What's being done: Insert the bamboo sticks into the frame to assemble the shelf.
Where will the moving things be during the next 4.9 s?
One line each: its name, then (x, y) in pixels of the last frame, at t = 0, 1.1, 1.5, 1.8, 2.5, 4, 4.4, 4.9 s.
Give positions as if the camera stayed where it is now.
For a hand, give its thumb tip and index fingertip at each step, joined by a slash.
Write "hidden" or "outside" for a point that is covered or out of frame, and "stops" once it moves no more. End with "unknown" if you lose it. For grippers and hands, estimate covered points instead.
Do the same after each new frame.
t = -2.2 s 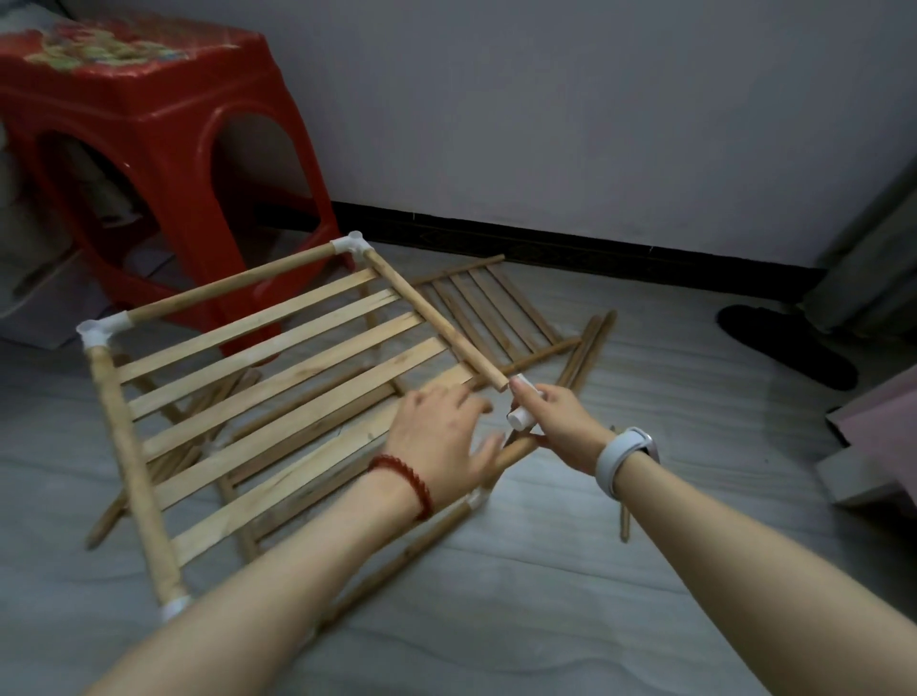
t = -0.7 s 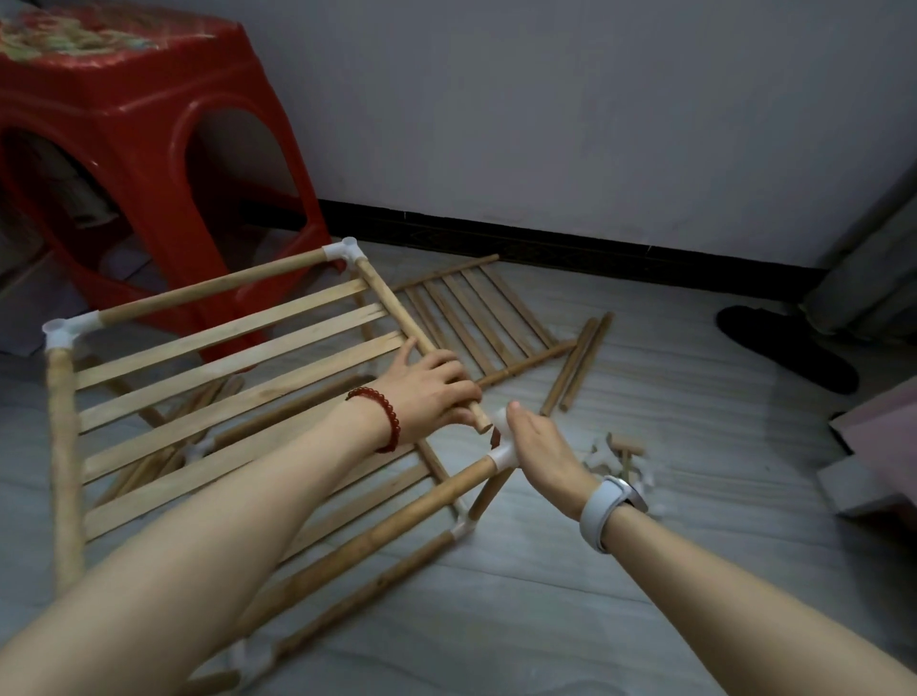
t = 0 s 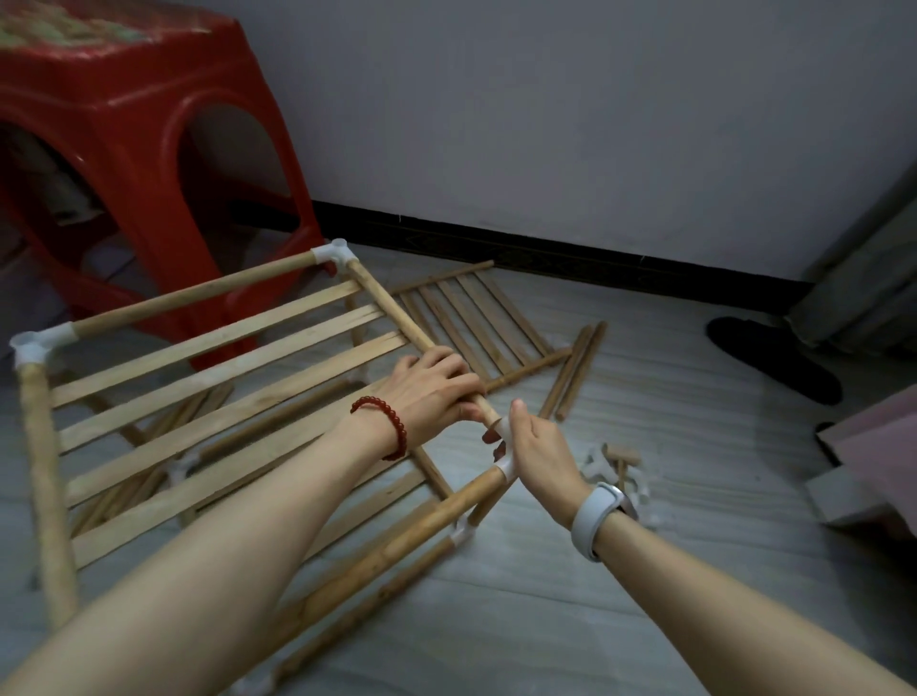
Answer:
slatted bamboo shelf frame: (258, 445) (339, 414) (319, 419) (314, 422) (336, 417) (338, 468) (337, 436) (359, 416)
left hand: (483, 404)/(483, 386) (536, 523)/(502, 499) (536, 545)/(510, 534) (530, 530)/(509, 525) (419, 558)/(378, 508) (286, 302)/(295, 279) (158, 483)/(139, 418) (123, 553)/(116, 491)
right hand: (516, 392)/(482, 441) (545, 400)/(536, 440) (556, 401)/(542, 452) (551, 408)/(538, 434) (535, 421)/(509, 450) (314, 403)/(314, 348) (230, 645)/(202, 536) (301, 509)/(293, 507)

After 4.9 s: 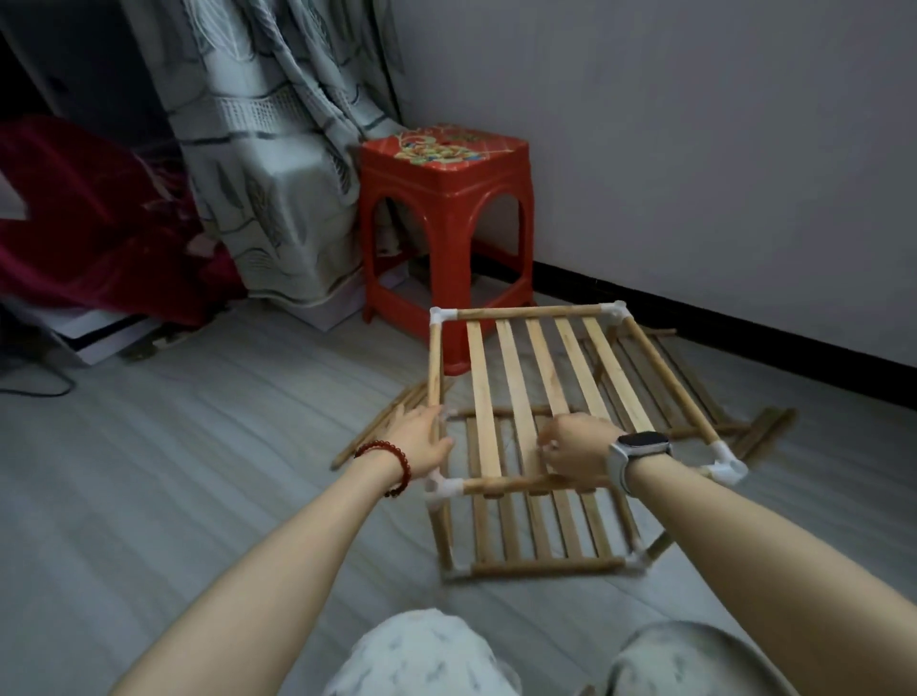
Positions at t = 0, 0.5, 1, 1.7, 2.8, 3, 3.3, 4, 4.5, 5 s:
bamboo stick: hidden hidden (376, 408) (282, 399) (390, 367) (378, 374) (402, 378) (417, 350) (421, 335) (424, 331)
bamboo stick: hidden hidden (366, 390) (333, 390) (664, 434) (662, 439) (641, 435) (820, 399) (876, 387) (850, 372)
left hand: (451, 435)/(442, 405) (297, 431)/(299, 425) (365, 436)/(357, 426) (290, 439)/(290, 436) (433, 400)/(436, 439) (428, 407)/(429, 447) (439, 412)/(445, 451) (443, 382)/(443, 419) (435, 345)/(448, 379) (447, 344)/(449, 378)
right hand: (545, 444)/(531, 447) (345, 409)/(343, 412) (387, 415)/(406, 422) (346, 432)/(353, 436) (629, 343)/(622, 382) (635, 353)/(628, 394) (615, 363)/(617, 397) (813, 335)/(804, 371) (810, 352)/(803, 382) (785, 363)/(785, 384)

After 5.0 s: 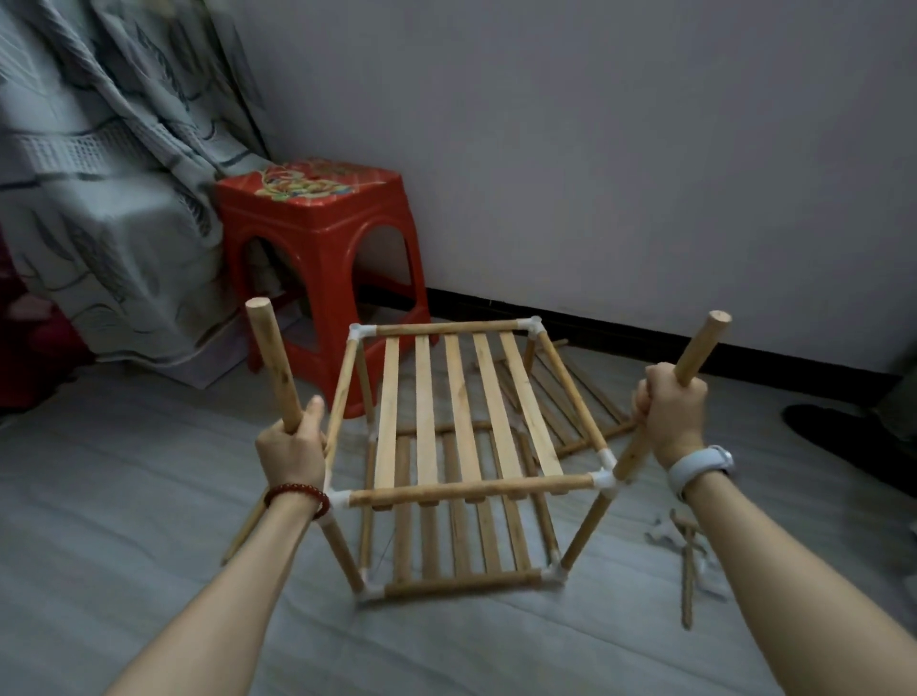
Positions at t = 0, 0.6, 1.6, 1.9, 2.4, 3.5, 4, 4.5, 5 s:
bamboo stick: (282, 385) (235, 341) stops
bamboo stick: (244, 534) hidden (264, 494) (194, 496) outside (316, 237) (328, 246) (336, 253) (334, 255)
bamboo stick: (321, 480) (321, 480) (328, 486) (286, 498) (217, 287) (572, 251) (572, 254) (581, 248) (572, 257)
left hand: (316, 395)/(319, 433) (255, 506)/(251, 454) (247, 535)/(243, 538) (203, 552)/(207, 551) (11, 396)/(11, 380) (350, 279)/(340, 274) (349, 287)/(345, 281) stops
right hand: (648, 373)/(649, 395) (366, 517)/(374, 527) (299, 530)/(306, 526) (254, 535)/(263, 533) (144, 395)/(134, 388) (528, 276)/(535, 270) (530, 272)/(536, 267) (548, 273)/(547, 261) (542, 283)/(539, 276)

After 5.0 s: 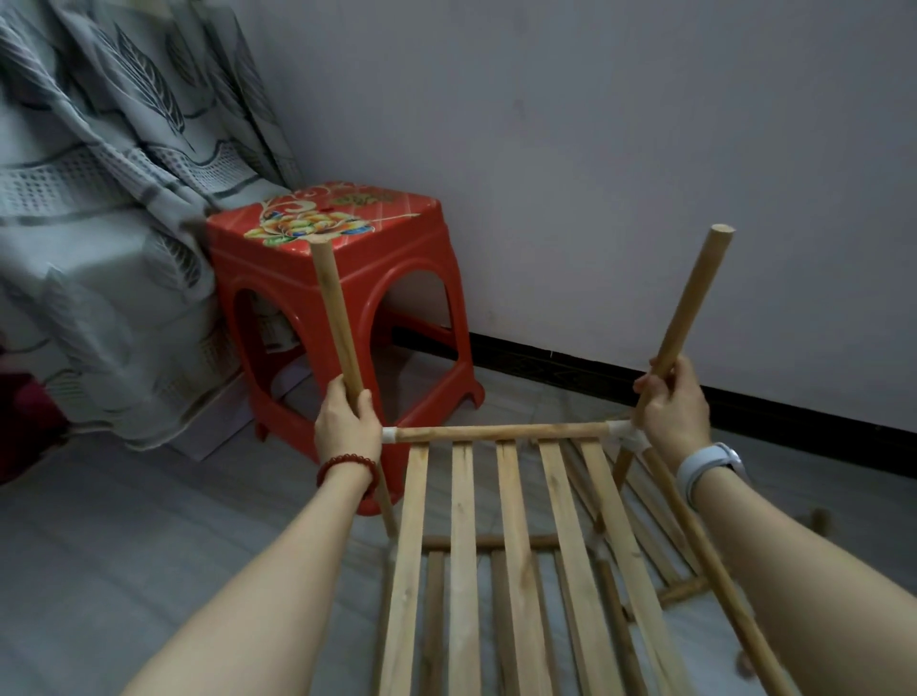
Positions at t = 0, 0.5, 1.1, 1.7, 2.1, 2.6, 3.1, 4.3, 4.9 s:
bamboo stick: (340, 327) (319, 319) (342, 336) (348, 356) (343, 343) stops
bamboo stick: (682, 323) (671, 325) (667, 334) (656, 359) (649, 333) stops
left hand: (363, 388)/(348, 377) (355, 351)/(350, 358) (347, 262)/(317, 219) (374, 277)/(305, 200) (620, 211)/(568, 168) outside outside unknown
right hand: (651, 378)/(644, 365) (650, 386)/(650, 368) (683, 233)/(700, 213) (668, 274)/(716, 212) outside/(862, 144) outside outside unknown

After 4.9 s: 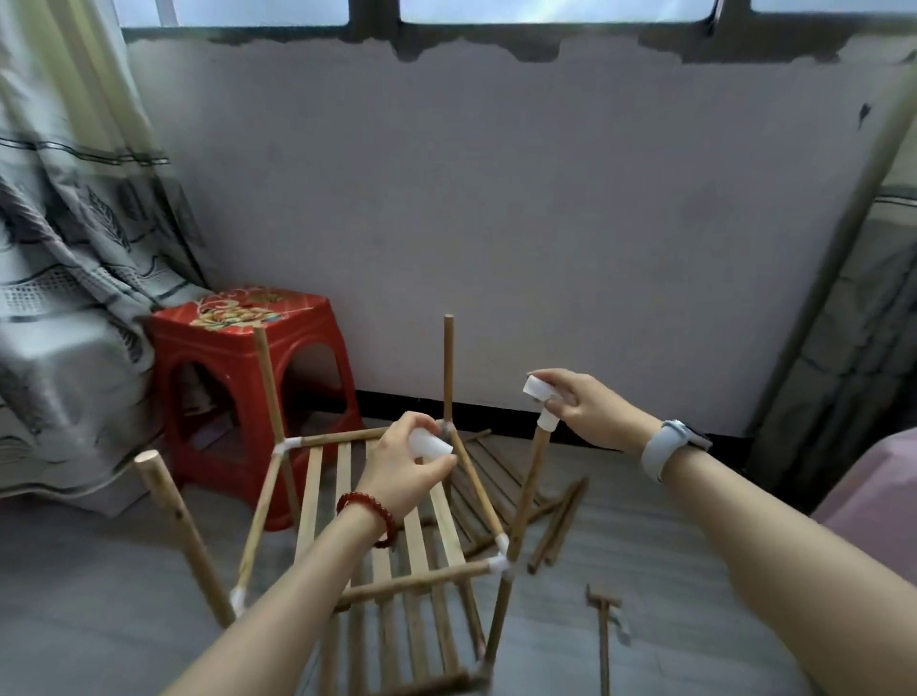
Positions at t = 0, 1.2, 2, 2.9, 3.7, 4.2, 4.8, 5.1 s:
bamboo stick: (189, 538) (189, 538) (189, 538) (189, 538) (193, 603) (209, 592) (217, 589) (217, 599)
white plastic corner connector: (546, 397) (540, 399) (514, 409) (501, 411) stops
white plastic corner connector: (428, 445) (400, 440) (334, 456) (112, 492) (106, 507) (135, 487) (192, 454) (201, 469)
left hand: (455, 451)/(443, 429) (417, 445)/(407, 397) (359, 441)/(346, 437) (59, 466)/(98, 467) (69, 502)/(87, 479) (124, 482)/(107, 438) (162, 456)/(176, 439) (177, 472)/(186, 453)
right hand: (541, 394)/(525, 373) (542, 392)/(544, 389) (493, 412)/(514, 382) (250, 514)/(240, 495) (154, 567)/(142, 582) (179, 547)/(160, 563) (184, 545)/(168, 561) (176, 551)/(161, 565)

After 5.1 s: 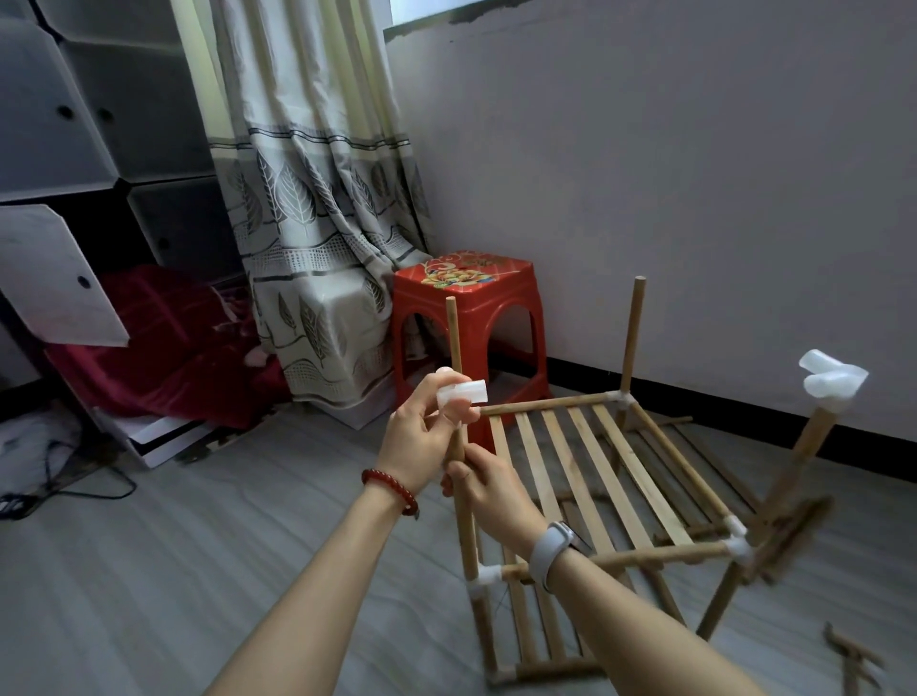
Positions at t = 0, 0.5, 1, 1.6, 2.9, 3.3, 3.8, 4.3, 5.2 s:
slatted bamboo shelf frame: (587, 514) (590, 523) (614, 548) (645, 556) (481, 533) stops
bamboo stick: (464, 505) (522, 526) (811, 603) outside (732, 491) stops
bamboo stick: (454, 339) (454, 339) (454, 339) (454, 339) (454, 339) (454, 339) (454, 339) (454, 339) (591, 549)
white plastic corner connector: (461, 396) (537, 410) (833, 456) outside (726, 364) stops
white plastic corner connector: (877, 681) (877, 681) (877, 681) (877, 681) (877, 681) (882, 669) outside (899, 510) (635, 465)
left hand: (471, 390)/(473, 377) (537, 413)/(541, 393) (872, 463)/(875, 415) outside (915, 682)/(913, 638) outside/(804, 668) (903, 678)/(874, 640) (845, 503)/(871, 485) (631, 530)/(648, 523)
right hand: (449, 457)/(439, 465) (514, 481)/(500, 484) (806, 538)/(790, 540) outside outside (885, 679)/(885, 648) outside (884, 524)/(903, 469) (639, 468)/(633, 441)

